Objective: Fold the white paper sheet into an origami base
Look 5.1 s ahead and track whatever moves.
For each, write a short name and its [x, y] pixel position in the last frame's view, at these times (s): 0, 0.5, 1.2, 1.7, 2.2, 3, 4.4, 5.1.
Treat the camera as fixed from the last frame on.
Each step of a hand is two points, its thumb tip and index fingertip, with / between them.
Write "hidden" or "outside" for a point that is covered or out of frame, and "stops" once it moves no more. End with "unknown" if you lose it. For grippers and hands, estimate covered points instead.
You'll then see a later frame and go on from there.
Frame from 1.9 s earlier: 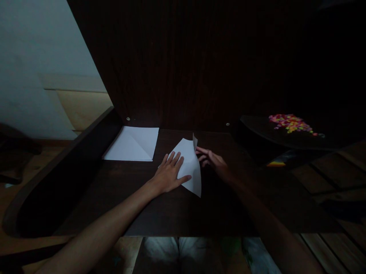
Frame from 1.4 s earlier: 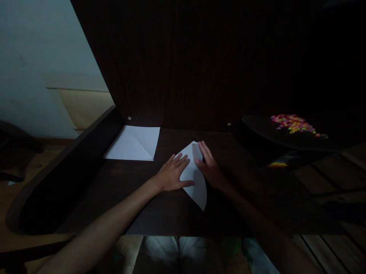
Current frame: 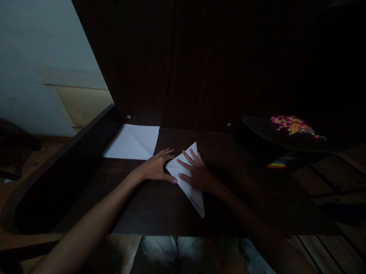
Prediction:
white origami paper sheet: [188, 174] [189, 172] [189, 173] [191, 161] [196, 161] [196, 161] [187, 151] [179, 143]
left hand: [176, 183]/[176, 157] [179, 172]/[175, 152] [176, 164]/[173, 150] [178, 153]/[170, 142] [185, 158]/[179, 153] [185, 154]/[179, 160] [174, 146]/[169, 152] [164, 140]/[158, 149]
right hand: [179, 176]/[177, 161] [181, 171]/[181, 158] [181, 169]/[181, 155] [199, 156]/[194, 153] [195, 157]/[197, 154] [195, 157]/[197, 155] [193, 161]/[191, 156] [185, 171]/[185, 168]

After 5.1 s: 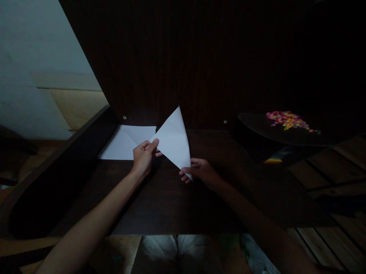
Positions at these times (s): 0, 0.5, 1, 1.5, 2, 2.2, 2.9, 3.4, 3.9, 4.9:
white origami paper sheet: [174, 142] [170, 138] [169, 138] [169, 138] [166, 136] [163, 136] [159, 135] stops
left hand: [160, 140]/[154, 149] [155, 137]/[149, 147] [154, 137]/[150, 146] [155, 137]/[151, 146] [180, 155]/[173, 162] [177, 153]/[171, 161] [175, 151]/[171, 158] [175, 151]/[170, 159] [173, 148]/[166, 158] [174, 149]/[163, 158]
right hand: [182, 170]/[182, 167] [181, 167]/[184, 169] [181, 167]/[184, 170] [182, 165]/[185, 171] [181, 165]/[185, 171] [183, 164]/[182, 170] [187, 158]/[186, 173] [184, 166]/[186, 174] [184, 170]/[186, 167] [184, 162]/[185, 170]

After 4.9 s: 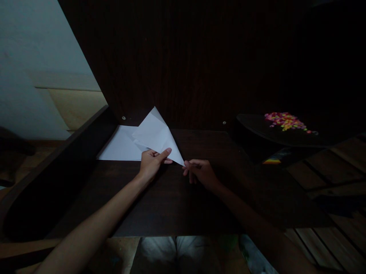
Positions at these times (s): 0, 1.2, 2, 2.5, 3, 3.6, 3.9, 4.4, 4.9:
white origami paper sheet: [157, 136] [173, 142] [167, 140] [174, 141] [177, 141] [190, 161] [190, 163] stops
left hand: [174, 149]/[162, 159] [183, 160]/[177, 164] [179, 156]/[174, 160] [183, 162]/[179, 165] [185, 165]/[181, 166] [185, 189]/[180, 189] [185, 169]/[183, 170] [179, 158]/[176, 156] [183, 186]/[186, 164]
right hand: [184, 162]/[185, 171] [181, 165]/[187, 172] [181, 174]/[186, 173] [180, 174]/[186, 175] [182, 172]/[188, 175] [198, 151]/[198, 148] [196, 155]/[199, 151] [199, 151]/[202, 149] [199, 151]/[205, 148]

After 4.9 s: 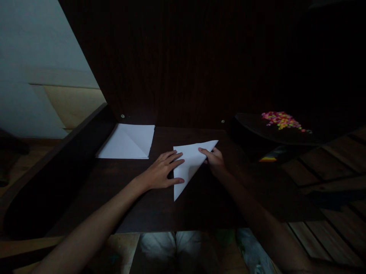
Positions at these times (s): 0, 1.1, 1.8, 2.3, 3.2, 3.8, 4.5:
left hand: [183, 183]/[186, 162] [184, 190]/[189, 168] [185, 199]/[188, 165] [183, 197]/[189, 167] [180, 203]/[186, 178] [177, 199]/[183, 196] [179, 195]/[184, 194]
right hand: [198, 149]/[203, 147] [188, 172]/[183, 160] [184, 190]/[188, 159] [184, 188]/[189, 159] [182, 189]/[184, 168] [182, 188]/[183, 170] [184, 188]/[181, 173]

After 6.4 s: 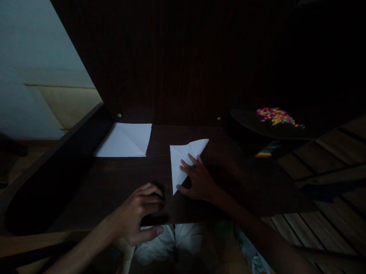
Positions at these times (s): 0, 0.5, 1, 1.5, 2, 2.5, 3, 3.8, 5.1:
white origami paper sheet: [184, 160] [184, 160] [184, 159] [184, 158] [184, 157] [184, 159] [185, 159] [180, 152] [185, 162]
left hand: [162, 231]/[167, 216] [178, 204]/[183, 183] [188, 219]/[185, 184] [189, 225]/[185, 185] [195, 215]/[187, 180] [192, 215]/[189, 180] [190, 202]/[187, 176] [173, 169]/[180, 156] [184, 180]/[183, 155]
right hand: [178, 188]/[179, 169] [177, 195]/[179, 169] [183, 177]/[179, 169] [190, 166]/[187, 156] [189, 168]/[192, 148] [201, 150]/[203, 136] [211, 141]/[210, 134] [206, 145]/[207, 135] [190, 157]/[195, 157]

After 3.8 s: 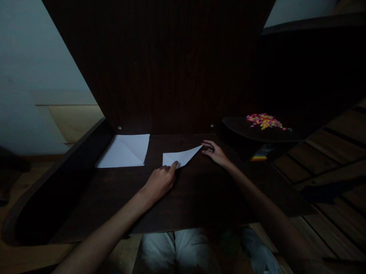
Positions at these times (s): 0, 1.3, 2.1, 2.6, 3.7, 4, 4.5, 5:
white origami paper sheet: [177, 160] [182, 169] stops
left hand: [170, 176]/[177, 163] [182, 187]/[180, 162] unknown
right hand: [202, 152]/[202, 142] [187, 163]/[191, 164] [189, 173]/[191, 163] [190, 174]/[192, 166] [190, 175]/[192, 169] stops

